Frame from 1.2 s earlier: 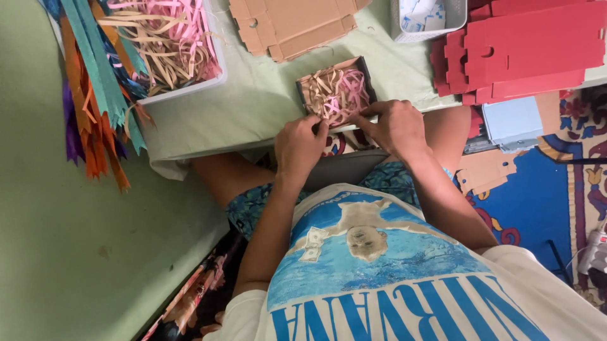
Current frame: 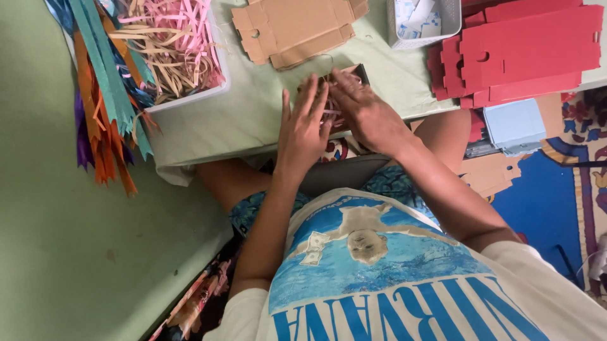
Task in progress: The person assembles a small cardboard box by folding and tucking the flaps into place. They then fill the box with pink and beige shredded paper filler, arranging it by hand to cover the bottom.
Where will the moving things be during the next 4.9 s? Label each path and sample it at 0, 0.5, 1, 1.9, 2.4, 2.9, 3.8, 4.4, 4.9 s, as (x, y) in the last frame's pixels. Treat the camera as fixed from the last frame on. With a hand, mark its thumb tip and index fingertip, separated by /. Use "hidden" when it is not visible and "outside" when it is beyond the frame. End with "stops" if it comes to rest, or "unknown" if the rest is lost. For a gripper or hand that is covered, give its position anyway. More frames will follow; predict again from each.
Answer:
left hand: (330, 120)/(328, 87) (335, 124)/(327, 103) (330, 120)/(321, 87) (324, 130)/(319, 130) (328, 125)/(320, 118) (326, 124)/(324, 129) (353, 131)/(329, 97) (357, 127)/(332, 96) (310, 132)/(306, 120)
right hand: (344, 109)/(326, 91) (333, 109)/(328, 103) (349, 109)/(341, 85) (357, 115)/(356, 112) (337, 123)/(333, 108) (333, 116)/(332, 114) (327, 129)/(331, 89) (331, 131)/(329, 87) (324, 142)/(325, 128)

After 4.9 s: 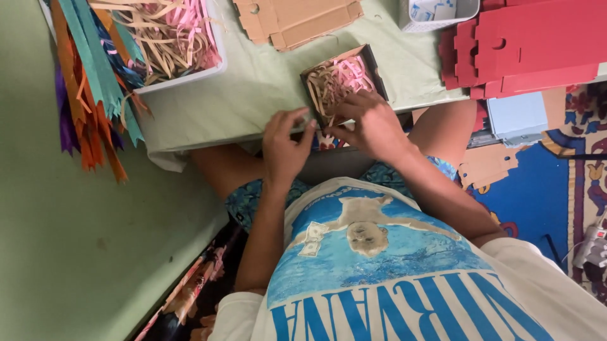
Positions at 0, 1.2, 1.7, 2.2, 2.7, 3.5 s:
small open cardboard box: (343, 88) (344, 87) (344, 85) (344, 84) (344, 84) (327, 88)
bunch of pink and beige shredded paper: (341, 86) (343, 82) (344, 79) (342, 85) (342, 85) (328, 88)
left hand: (312, 120)/(308, 107) (324, 113)/(330, 95) (327, 107)/(334, 92) (317, 108)/(288, 79) (312, 95)/(274, 64) (308, 89)/(286, 57)
right hand: (326, 131)/(328, 116) (330, 118)/(327, 111) (335, 113)/(331, 101) (365, 81)/(386, 49) (369, 77)/(403, 37) (344, 88)/(353, 52)

